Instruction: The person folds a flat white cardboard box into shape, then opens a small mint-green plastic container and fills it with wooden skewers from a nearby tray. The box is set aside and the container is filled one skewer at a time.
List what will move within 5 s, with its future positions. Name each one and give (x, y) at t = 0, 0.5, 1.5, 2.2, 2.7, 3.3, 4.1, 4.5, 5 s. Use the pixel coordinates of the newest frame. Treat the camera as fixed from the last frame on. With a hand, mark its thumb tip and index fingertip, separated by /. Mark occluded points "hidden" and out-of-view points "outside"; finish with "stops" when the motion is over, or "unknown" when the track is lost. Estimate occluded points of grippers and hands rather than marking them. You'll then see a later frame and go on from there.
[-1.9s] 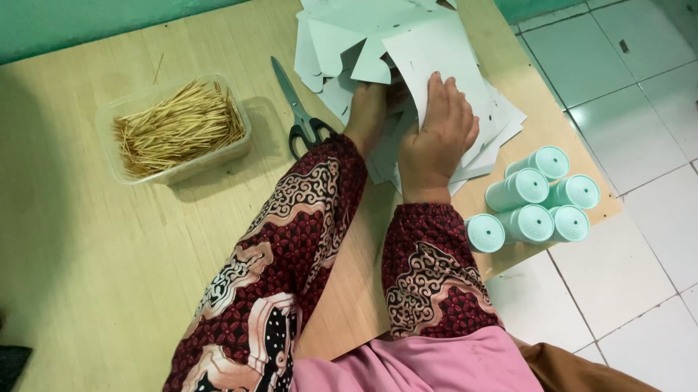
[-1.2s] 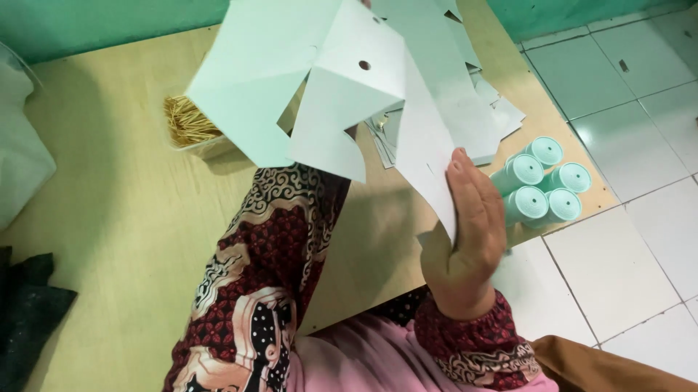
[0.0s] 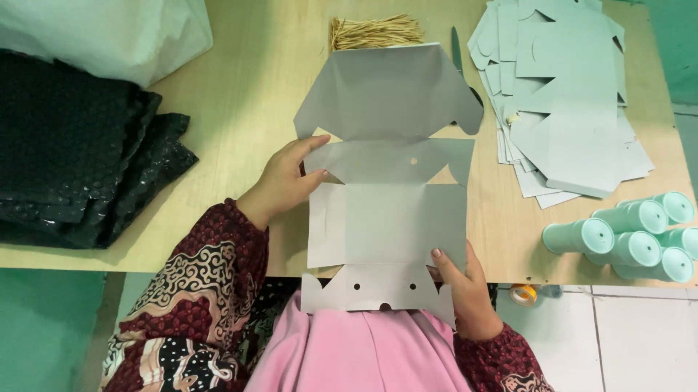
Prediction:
white cardboard box: (386, 176) (380, 182) (373, 186) (369, 182) (379, 183) (378, 182) (379, 182) (377, 181) (384, 184)
left hand: (324, 172)/(326, 137) (306, 200)/(302, 160) (295, 305)/(298, 275) (323, 302)/(322, 277) (345, 268)/(342, 252) (340, 310)/(347, 274) (350, 287)/(349, 250) (348, 285)/(350, 246) (343, 222)/(360, 217)
right hand: (437, 249)/(435, 233) (463, 247)/(472, 218) (423, 225)/(433, 210) (356, 259)/(346, 245) (366, 262)/(355, 246) (363, 255)/(354, 249) (356, 258)/(352, 253) (353, 264)/(354, 248) (356, 259)/(367, 250)

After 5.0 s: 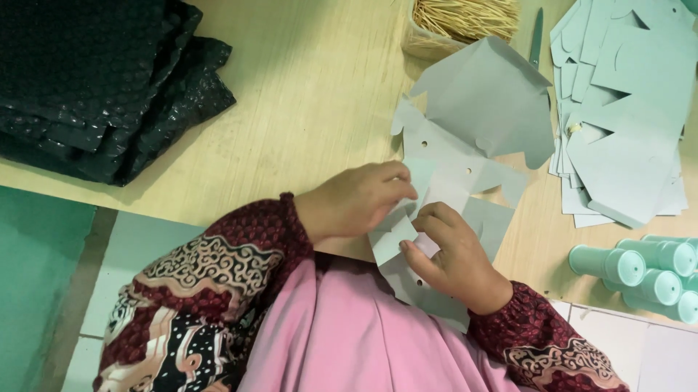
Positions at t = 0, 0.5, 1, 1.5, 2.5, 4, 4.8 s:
white cardboard box: (452, 166) (474, 162) (450, 158) (438, 156) (426, 165) (447, 168) (450, 162)
left hand: (396, 197)/(415, 196) (429, 200)/(432, 196) (449, 226)/(449, 226) (456, 232)/(452, 236) (350, 200)/(364, 195) (439, 210)/(437, 214) (438, 209)/(437, 216)
right hand: (402, 240)/(413, 231) (446, 260)/(450, 255) (483, 255)/(486, 257) (476, 256)/(485, 248) (469, 239)/(466, 241) (457, 244)/(455, 245) (460, 240)/(458, 235)

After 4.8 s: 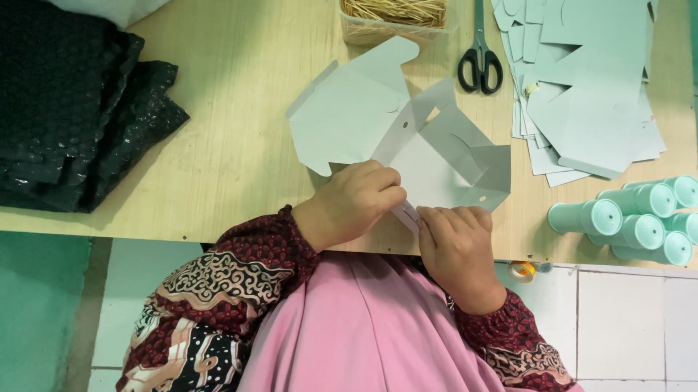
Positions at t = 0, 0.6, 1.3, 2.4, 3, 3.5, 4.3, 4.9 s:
white cardboard box: (399, 142) (407, 142) (406, 139) (385, 144) (409, 160) (411, 163) (414, 165) (400, 169)
left hand: (395, 189)/(395, 196) (393, 192)/(386, 203) (395, 181)/(392, 189) (344, 199)/(336, 166) (352, 230)/(337, 185) (344, 220)/(339, 208) (348, 221)/(343, 207) (325, 219)/(328, 204)
right hand: (423, 216)/(421, 212) (416, 218)/(416, 213) (414, 219)/(411, 209) (368, 243)/(367, 229) (359, 187)/(347, 182) (360, 189)/(357, 195) (365, 192)/(365, 202) (496, 222)/(484, 210)

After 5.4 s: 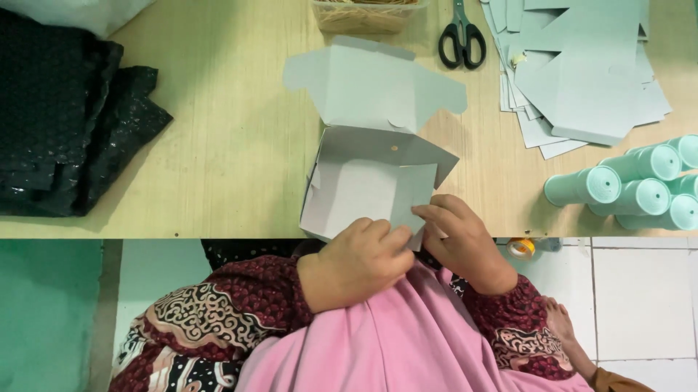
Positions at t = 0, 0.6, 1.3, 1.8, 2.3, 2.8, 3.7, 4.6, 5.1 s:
white cardboard box: (373, 142) (351, 129) (352, 124) (358, 123) (357, 120) (353, 117) (348, 120) (359, 112) (360, 110)
left hand: (401, 264)/(409, 253) (368, 237)/(372, 204) (334, 218)/(356, 179) (333, 221)/(360, 183) (334, 221)/(360, 183) (326, 219)/(355, 183) (326, 253)/(334, 252) (330, 185)/(345, 170) (341, 185)/(352, 163)
right hand: (432, 219)/(415, 205) (379, 214)/(376, 206) (376, 179)/(376, 175) (378, 179)/(375, 172) (373, 174)/(372, 174) (369, 175)/(371, 175) (358, 168)/(365, 172) (366, 173)/(367, 172) (360, 174)/(363, 175)

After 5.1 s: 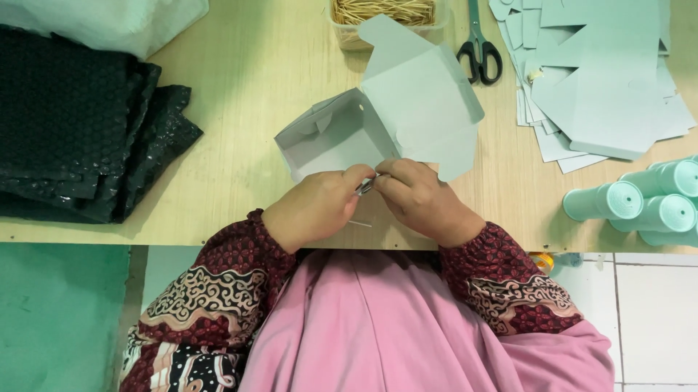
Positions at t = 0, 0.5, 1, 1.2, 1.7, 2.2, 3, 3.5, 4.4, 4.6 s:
white cardboard box: (377, 122) (375, 126) (366, 132) (366, 135) (379, 134) (375, 139) (377, 140) stops
left hand: (357, 194)/(369, 173) (362, 179)/(366, 172) (366, 187)/(372, 181) (371, 193)/(376, 186) stops
right hand: (376, 184)/(379, 185) (355, 233)/(358, 226) (372, 227)/(372, 220) (369, 228)/(370, 224) (377, 198)/(377, 196) (381, 235)/(382, 230) (378, 211)/(373, 212) stops

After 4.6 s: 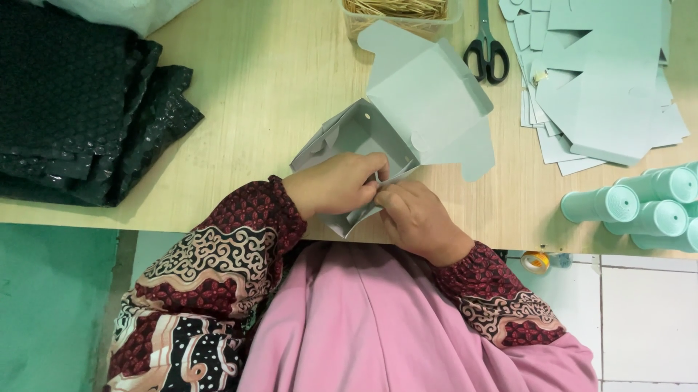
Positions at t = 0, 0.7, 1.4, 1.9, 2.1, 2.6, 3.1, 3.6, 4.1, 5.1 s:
white cardboard box: (388, 128) (385, 128) (382, 121) (385, 128) (387, 128) (388, 127) (384, 127) (363, 138) (287, 94) (261, 25)
left hand: (376, 184)/(383, 178) (377, 184)/(384, 180) (343, 157)/(349, 139) (340, 211)/(337, 174) (352, 217)/(349, 180) (343, 179)/(338, 135) (358, 246)/(351, 180) (329, 236)/(328, 196) (273, 199)/(262, 156) (237, 128)/(227, 90)
right hand: (380, 203)/(377, 202) (385, 203)/(380, 197) (393, 192)/(386, 190) (422, 193)/(422, 181) (429, 195)/(428, 188) (436, 184)/(434, 156) (418, 230)/(427, 173) (392, 233)/(396, 202) (338, 183)/(325, 154) (301, 128)/(301, 88)

